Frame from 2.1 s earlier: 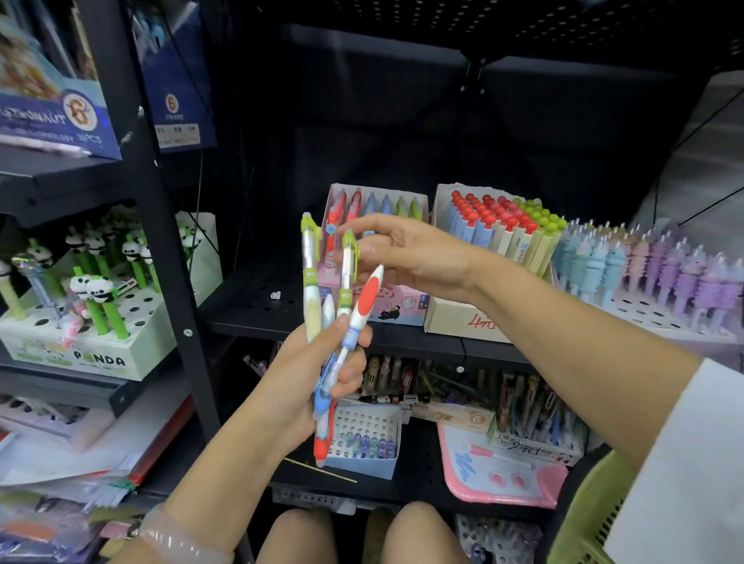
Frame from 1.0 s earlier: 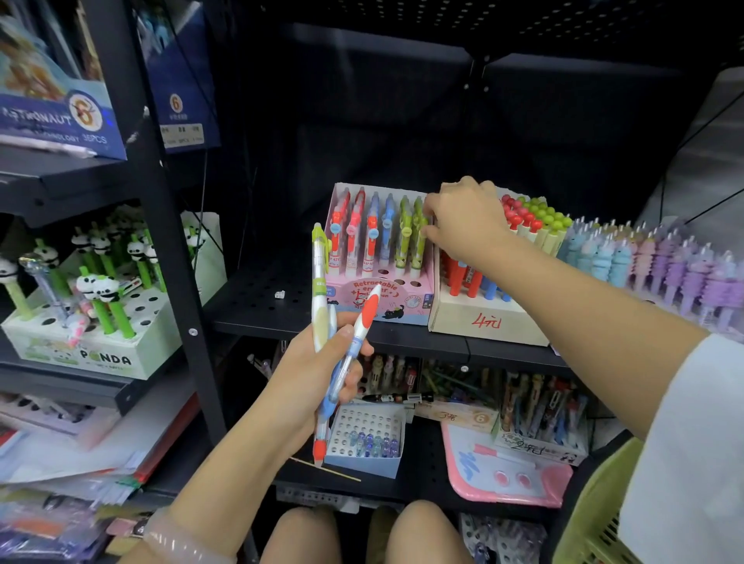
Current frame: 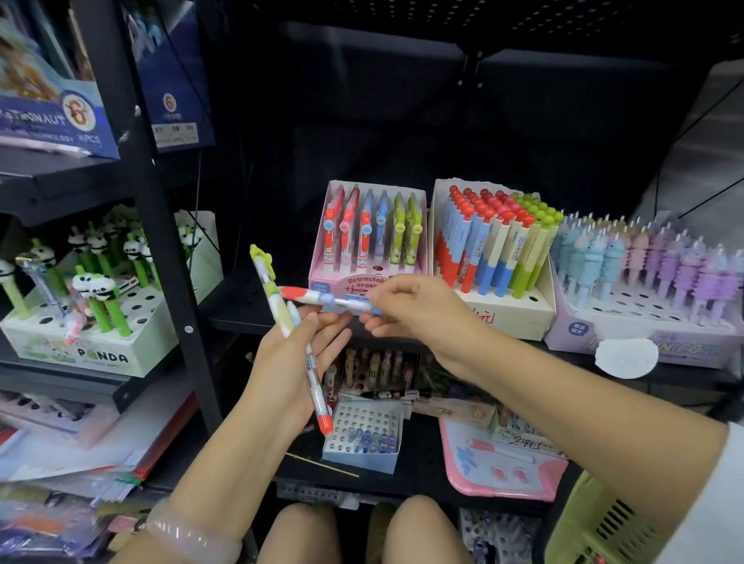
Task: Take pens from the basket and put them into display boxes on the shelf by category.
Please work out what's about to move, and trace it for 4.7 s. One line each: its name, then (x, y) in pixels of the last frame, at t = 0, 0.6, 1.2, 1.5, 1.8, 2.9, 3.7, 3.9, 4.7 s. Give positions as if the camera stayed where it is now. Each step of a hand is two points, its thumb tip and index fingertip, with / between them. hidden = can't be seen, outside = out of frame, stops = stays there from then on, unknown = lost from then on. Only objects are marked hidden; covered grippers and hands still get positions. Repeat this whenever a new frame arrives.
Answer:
blue pen with red grip: (335, 302) (402, 179) (384, 211) (385, 229) (380, 238) (381, 232) (381, 232) (381, 232) hidden
green and white pen: (273, 293) (303, 288) (302, 287) (306, 290) (308, 289) (416, 218) (397, 239) stops
red-topped pen with pale blue grip: (314, 378) (310, 389) (307, 386) (310, 387) (313, 388) (333, 371) (332, 346) (344, 342) (377, 238)
left hand: (322, 309)/(335, 302) (328, 320)/(340, 312) (328, 321)/(341, 312) (331, 322)/(343, 313) (335, 323)/(347, 314) (335, 314)/(351, 318) (331, 305)/(347, 292) (326, 303)/(339, 295) (332, 305)/(329, 297)
right hand: (365, 300)/(360, 305) (428, 141)/(430, 129) (394, 190)/(389, 172) (394, 202)/(388, 185) (382, 217)/(381, 201) (408, 182)/(431, 188) (386, 234)/(407, 242) (390, 250)/(412, 259) (387, 201)/(388, 210)

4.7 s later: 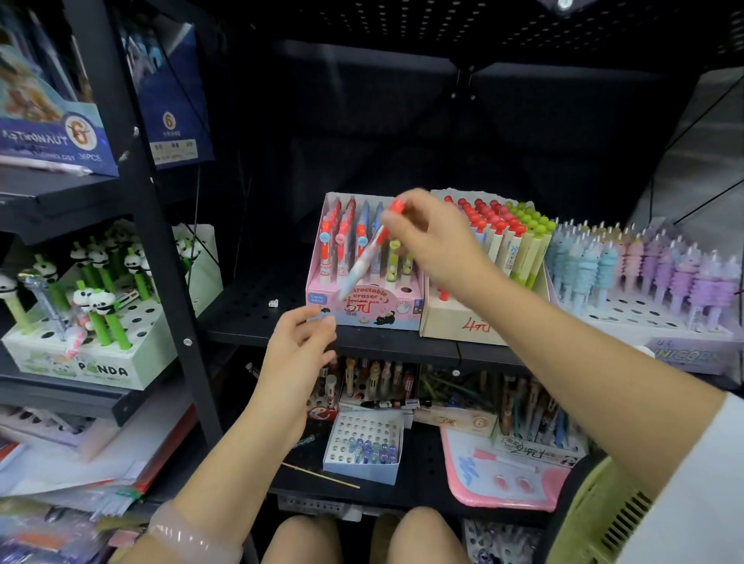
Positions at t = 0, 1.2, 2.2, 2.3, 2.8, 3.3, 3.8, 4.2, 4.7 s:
blue and white pen with pink ball top: hidden outside outside outside (648, 494) (583, 242) (570, 247) (545, 267) (544, 268)
left hand: (328, 316)/(325, 308) (550, 457)/(578, 461) outside outside (600, 430)/(624, 445) (444, 344)/(465, 337) (446, 345)/(464, 337) (447, 351)/(467, 343) (434, 345)/(456, 335)
right hand: (380, 214)/(381, 223) (588, 442)/(574, 438) outside outside (596, 476)/(588, 475) (561, 239)/(564, 247) (558, 242)/(561, 246) (533, 277)/(541, 281) (545, 281)/(543, 277)

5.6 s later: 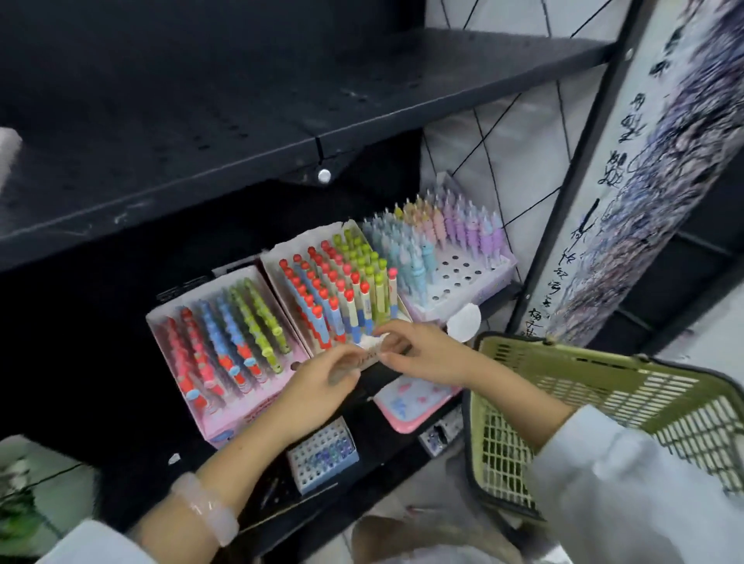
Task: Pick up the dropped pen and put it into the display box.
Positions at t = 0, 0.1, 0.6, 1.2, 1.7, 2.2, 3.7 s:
pink-topped white pen: hidden (421, 513) (421, 513) (421, 513) (403, 514) (374, 516) (283, 348)
left hand: (358, 370)/(373, 354) (351, 372)/(364, 354) (381, 541)/(393, 520) (378, 547)/(383, 534) (365, 549)/(371, 539) (379, 538)/(376, 513) (212, 430)/(221, 391)
right hand: (379, 355)/(368, 333) (389, 368)/(380, 344) (432, 553)/(438, 521) (408, 526)/(413, 511) (407, 549)/(413, 537) (379, 504)/(375, 495) (290, 345)/(292, 328)

